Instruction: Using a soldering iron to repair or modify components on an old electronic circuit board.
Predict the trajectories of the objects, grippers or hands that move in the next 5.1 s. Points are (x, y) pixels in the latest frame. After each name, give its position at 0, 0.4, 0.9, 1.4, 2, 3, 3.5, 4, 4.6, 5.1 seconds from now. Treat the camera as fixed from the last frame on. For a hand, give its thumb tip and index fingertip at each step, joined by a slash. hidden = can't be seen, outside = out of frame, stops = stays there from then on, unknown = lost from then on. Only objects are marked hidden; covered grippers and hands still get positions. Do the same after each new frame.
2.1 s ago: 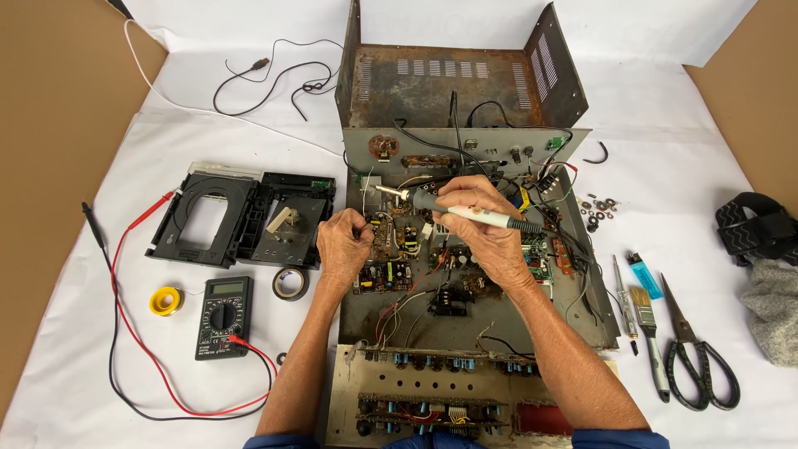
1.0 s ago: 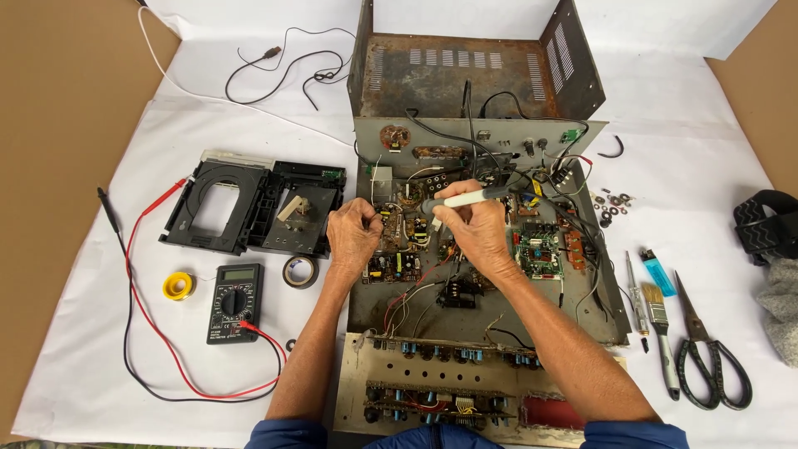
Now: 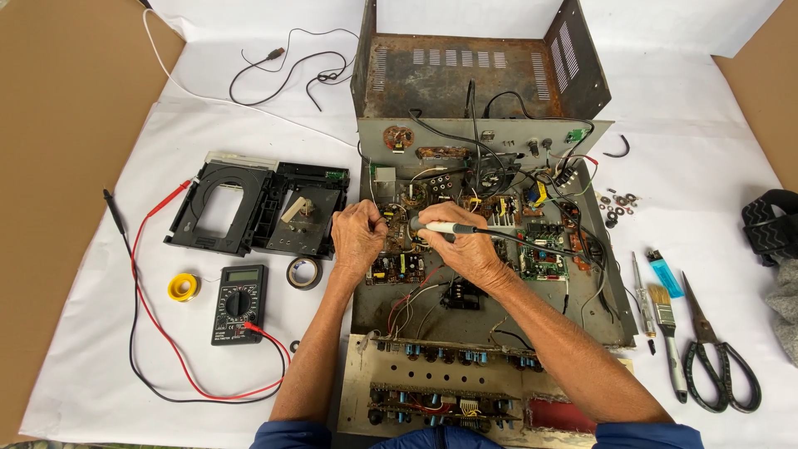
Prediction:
white and grey soldering iron: (434, 227) (440, 229) (435, 241) (434, 251) (434, 268) (435, 254) stops
right hand: (422, 226)/(421, 218) (420, 232)/(420, 223) (423, 241)/(421, 235) (425, 254)/(421, 250) (428, 271)/(419, 267) (426, 261)/(416, 252) (420, 253)/(425, 252) (420, 254)/(424, 251) (410, 261)/(425, 259) (411, 259)/(428, 260)

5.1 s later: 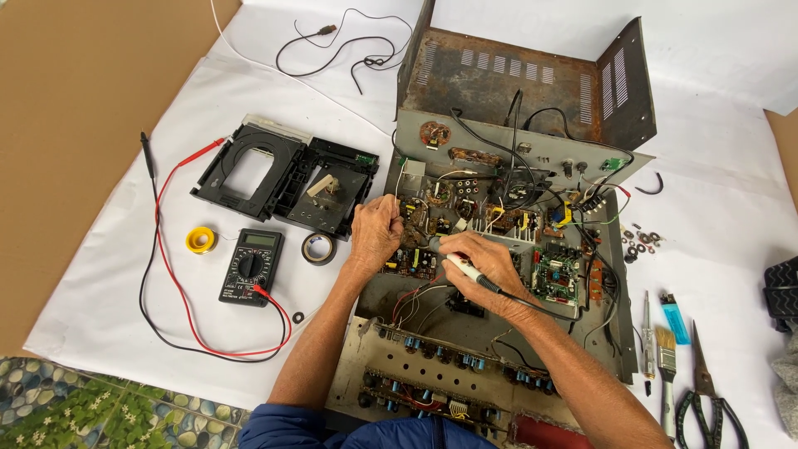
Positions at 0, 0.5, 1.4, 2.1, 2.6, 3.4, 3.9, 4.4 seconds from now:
white and grey soldering iron: (455, 259) (454, 257) (451, 257) (467, 240) (511, 221) (681, 267) (655, 281) (652, 289)
right hand: (431, 254)/(446, 259) (442, 255)/(440, 249) (441, 255)/(437, 247) (459, 240)/(457, 228) (490, 217)/(494, 211) (682, 257)/(683, 250) (653, 278)/(655, 270) (650, 284)/(653, 276)

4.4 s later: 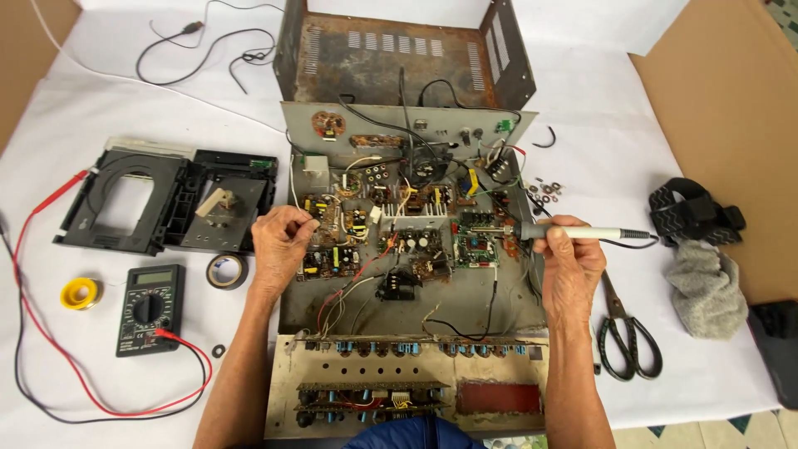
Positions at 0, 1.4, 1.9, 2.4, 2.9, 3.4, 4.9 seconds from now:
white and grey soldering iron: (555, 232) (519, 239) (525, 250) (528, 265) (566, 327) (564, 396) (474, 381)
thin piece of solder wire: (319, 224) (401, 236) (411, 249) (420, 280) (418, 302) (404, 350) (368, 352)
left hand: (317, 219)/(308, 223) (395, 232)/(387, 235) (410, 245)/(399, 246) (416, 263)/(407, 265) (407, 293)/(397, 299) (396, 340)/(384, 348) (363, 348)/(357, 359)
right hand: (552, 228)/(554, 220) (506, 235)/(511, 224) (504, 241)/(509, 233) (510, 260)/(513, 252) (560, 323)/(560, 314) (561, 397)/(562, 386) (461, 371)/(466, 368)

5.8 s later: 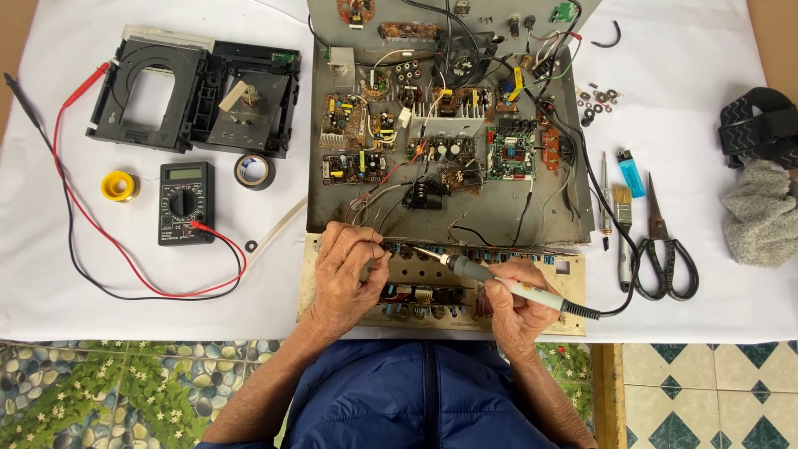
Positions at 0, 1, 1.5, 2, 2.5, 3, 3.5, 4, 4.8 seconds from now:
white and grey soldering iron: (501, 282) (509, 284) (509, 278) (510, 276) (504, 283) (502, 287) (499, 284) (499, 284) (523, 287)
right hand: (490, 273)/(494, 270) (500, 274)/(503, 270) (503, 270)/(503, 267) (503, 267)/(506, 264) (496, 275)/(500, 273) (494, 281)/(499, 276) (491, 280)/(496, 276) (492, 279)/(496, 275) (520, 289)/(526, 281)

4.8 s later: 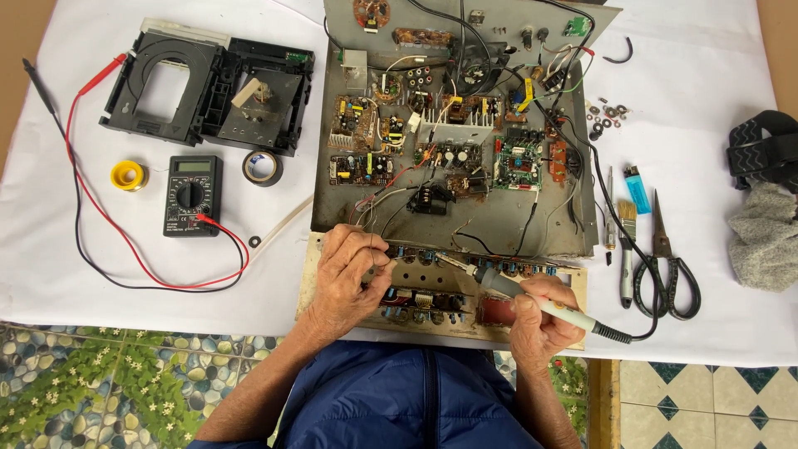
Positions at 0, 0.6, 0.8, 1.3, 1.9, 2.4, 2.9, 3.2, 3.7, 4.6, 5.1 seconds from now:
white and grey soldering iron: (526, 296) (534, 293) (540, 291) (582, 252) (547, 146) (549, 148) (543, 150) (540, 151) (535, 154) stops
thin piece of solder wire: (398, 261) (404, 261) (406, 255) (398, 219) (415, 175) (444, 164) (448, 166) (447, 167) (441, 170) stops
left hand: (392, 252)/(382, 262) (398, 253)/(388, 263) (397, 250)/(388, 261) (385, 213)/(380, 222) (407, 167)/(397, 167) (437, 160)/(430, 160) (441, 163)/(429, 160) (443, 166)/(426, 166) (438, 167)/(422, 167) (439, 175)/(421, 172) (437, 162)/(420, 164)
right hand: (523, 298)/(529, 291) (535, 294)/(541, 289) (541, 289)/(545, 286) (575, 242)/(582, 236) (541, 139)/(538, 135) (532, 141)/(531, 138) (523, 145)/(523, 142) (519, 146)/(520, 140) (511, 151)/(514, 142) (509, 152)/(510, 146) (508, 153)/(509, 147)

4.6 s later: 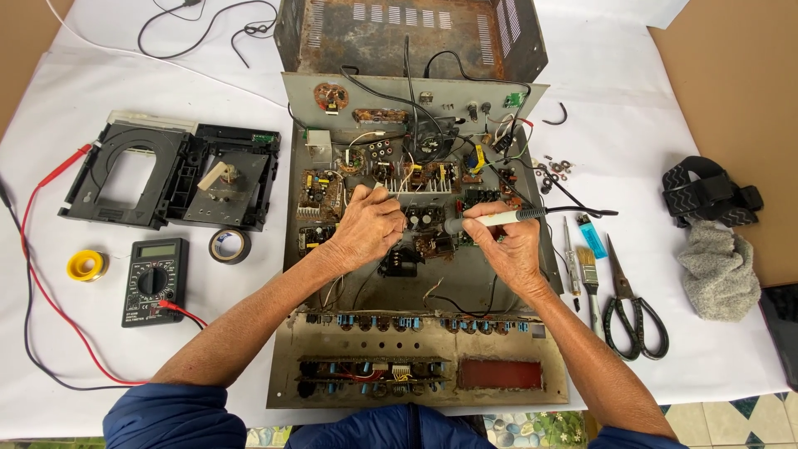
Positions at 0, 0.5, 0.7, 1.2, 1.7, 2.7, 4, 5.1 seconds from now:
left hand: (405, 239)/(387, 237) (402, 226)/(387, 229) (402, 226)/(388, 228) (401, 228)/(388, 230) (372, 207)/(369, 219) (374, 201)/(369, 212) (375, 217)/(371, 221) (402, 241)/(390, 236)

